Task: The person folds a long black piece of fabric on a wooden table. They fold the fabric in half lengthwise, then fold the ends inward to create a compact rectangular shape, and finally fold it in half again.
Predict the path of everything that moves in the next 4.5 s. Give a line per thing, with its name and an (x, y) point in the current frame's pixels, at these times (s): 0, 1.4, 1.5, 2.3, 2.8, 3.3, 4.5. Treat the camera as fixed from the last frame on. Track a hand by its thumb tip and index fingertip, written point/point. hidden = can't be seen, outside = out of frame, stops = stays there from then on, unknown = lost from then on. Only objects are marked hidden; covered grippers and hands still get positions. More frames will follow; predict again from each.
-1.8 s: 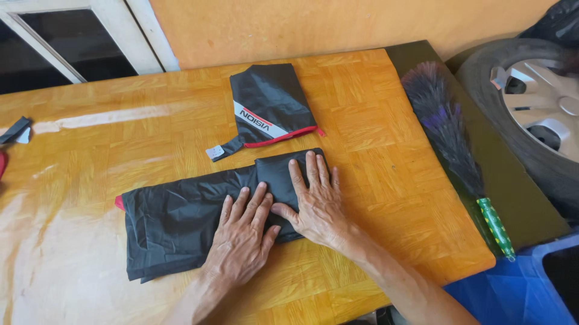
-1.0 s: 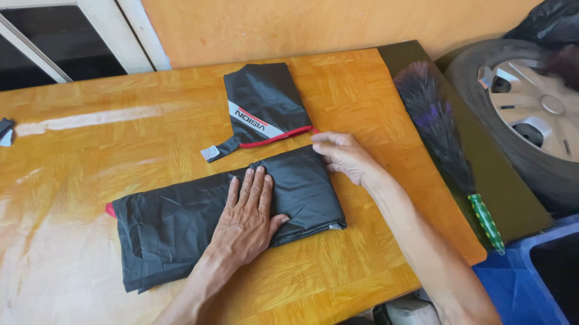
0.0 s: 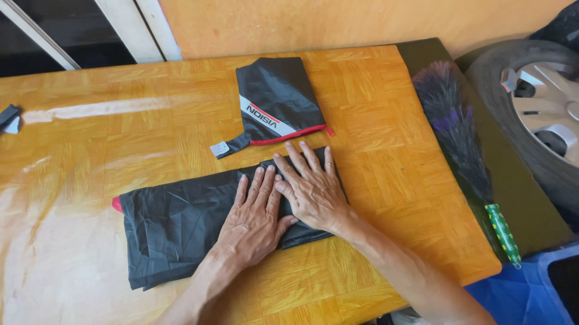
left hand: (297, 219)/(280, 178) (263, 196)/(269, 173) (265, 196)/(270, 174) (280, 197)/(273, 175) (290, 206)/(273, 173) (294, 217)/(270, 172) (303, 231)/(272, 172)
right hand: (278, 185)/(274, 156) (269, 202)/(272, 161) (268, 202)/(273, 160) (321, 143)/(325, 144) (302, 161)/(316, 132) (277, 193)/(273, 161) (272, 203)/(271, 163)

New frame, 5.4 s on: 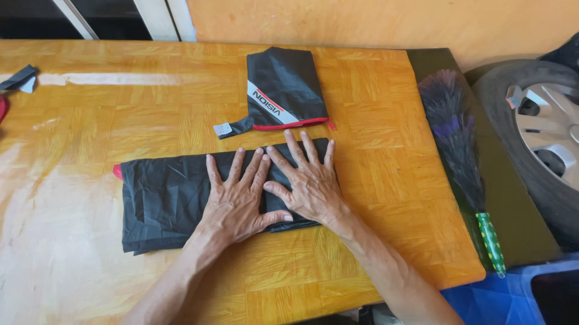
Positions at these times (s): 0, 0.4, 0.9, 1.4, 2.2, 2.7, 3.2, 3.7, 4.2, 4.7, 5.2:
long black fabric with red trim: (230, 196) (234, 195) (233, 192) (233, 192) (234, 197) (233, 197) (231, 196) (232, 196) (236, 196) (239, 197) (253, 194)
left hand: (294, 219)/(268, 158) (264, 220)/(235, 189) (173, 263)/(174, 249) (192, 199)/(164, 198) (180, 206)/(165, 188) (185, 209)/(165, 184) (177, 215)/(157, 185) (177, 213)/(149, 180) (171, 218)/(152, 173) (181, 231)/(159, 169) (192, 240)/(202, 182)
right hand: (265, 187)/(271, 147) (266, 186)/(268, 149) (265, 185)/(268, 148) (264, 186)/(268, 149) (251, 193)/(261, 158) (242, 191)/(226, 159) (215, 169)/(201, 146) (179, 164)/(153, 156) (217, 145)/(209, 118) (246, 201)/(252, 156) (246, 202)/(252, 155)

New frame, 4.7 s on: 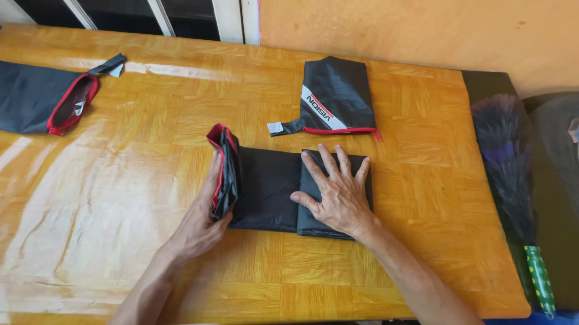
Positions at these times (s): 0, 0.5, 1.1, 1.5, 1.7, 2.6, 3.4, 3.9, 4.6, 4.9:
long black fabric with red trim: (288, 191) (299, 191) (298, 190) (297, 189) (298, 188) (311, 193) (312, 194) (309, 193) (315, 191) (315, 192)
left hand: (232, 215)/(223, 155) (238, 225)/(255, 173) (270, 184)/(269, 161) (293, 195)/(280, 160) (294, 200)/(297, 164) (312, 207)/(321, 172) (312, 213)/(319, 176) (313, 215)/(319, 176) (313, 214)/(317, 175) (312, 214)/(314, 177)
right hand: (292, 197)/(303, 155) (292, 197)/(303, 154) (292, 195)/(302, 154) (293, 195)/(302, 154) (294, 196)/(303, 154) (318, 184)/(324, 152) (317, 189)/(312, 155) (318, 193)/(346, 150) (360, 177)/(392, 146) (387, 166)/(362, 165)

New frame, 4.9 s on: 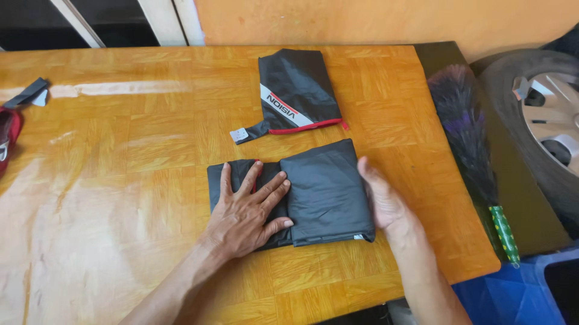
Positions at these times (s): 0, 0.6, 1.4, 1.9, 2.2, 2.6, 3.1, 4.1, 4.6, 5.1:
long black fabric with red trim: (291, 199) (284, 200) (278, 197) (274, 199) (269, 200) (260, 202) (257, 203) (254, 203) (249, 206) (245, 206)
left hand: (292, 222)/(288, 183) (286, 213)/(286, 182) (274, 212)/(278, 184) (257, 216)/(269, 185) (253, 219)/(266, 185) (260, 219)/(266, 182) (260, 214)/(252, 172) (255, 206)/(240, 171) (229, 226)/(244, 194) (243, 240)/(217, 175)
right hand: (358, 161)/(333, 162) (344, 249)/(312, 198) (297, 233)/(288, 224) (290, 227)/(285, 213) (286, 233)/(285, 211) (276, 233)/(286, 197) (267, 228)/(283, 188) (271, 225)/(278, 188) (282, 229)/(270, 189) (291, 236)/(257, 192)

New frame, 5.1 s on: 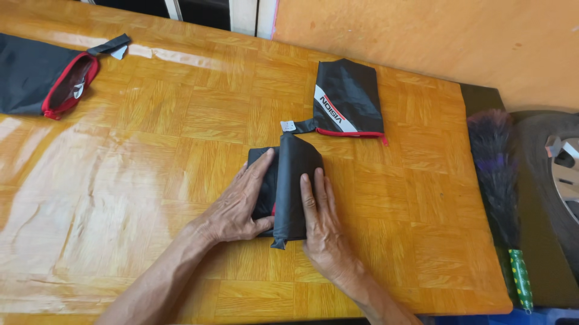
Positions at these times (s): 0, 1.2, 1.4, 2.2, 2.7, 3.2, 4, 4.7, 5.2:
long black fabric with red trim: (288, 190) (282, 189) (282, 189) (285, 191) (301, 191) (338, 181) (340, 187) (335, 189) (335, 195)
left hand: (278, 221)/(271, 156) (259, 216)/(266, 172) (267, 226)/(263, 172) (257, 183)/(264, 163) (288, 195)/(269, 165) (336, 211)/(333, 162) (338, 199)/(340, 178) (328, 195)/(308, 141) (325, 193)/(314, 164)
right hand: (321, 230)/(305, 179) (313, 213)/(283, 180) (315, 214)/(282, 180) (323, 214)/(281, 182) (320, 223)/(355, 144) (337, 205)/(346, 161) (369, 198)/(359, 161) (336, 199)/(343, 182) (336, 206)/(344, 177)

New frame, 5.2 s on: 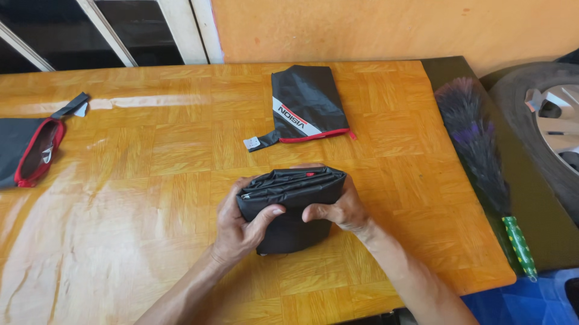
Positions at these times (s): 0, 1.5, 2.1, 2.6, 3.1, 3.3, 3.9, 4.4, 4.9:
long black fabric with red trim: (291, 206) (264, 196) (267, 189) (257, 167) (235, 159) (240, 153) (238, 157) (241, 164) (250, 168)
left hand: (282, 206)/(265, 180) (247, 169)/(224, 140) (238, 163)/(232, 150) (216, 155)/(218, 151) (192, 155)/(195, 149) (188, 154)/(172, 140) (188, 156)/(179, 147) (197, 158)/(199, 156) (209, 161)/(213, 160)
right hand: (294, 217)/(296, 187) (257, 192)/(253, 163) (243, 206)/(245, 168) (270, 298)/(254, 278) (245, 234)/(257, 190) (233, 219)/(248, 185) (258, 216)/(263, 208) (258, 220)/(260, 215) (254, 227)/(245, 223)

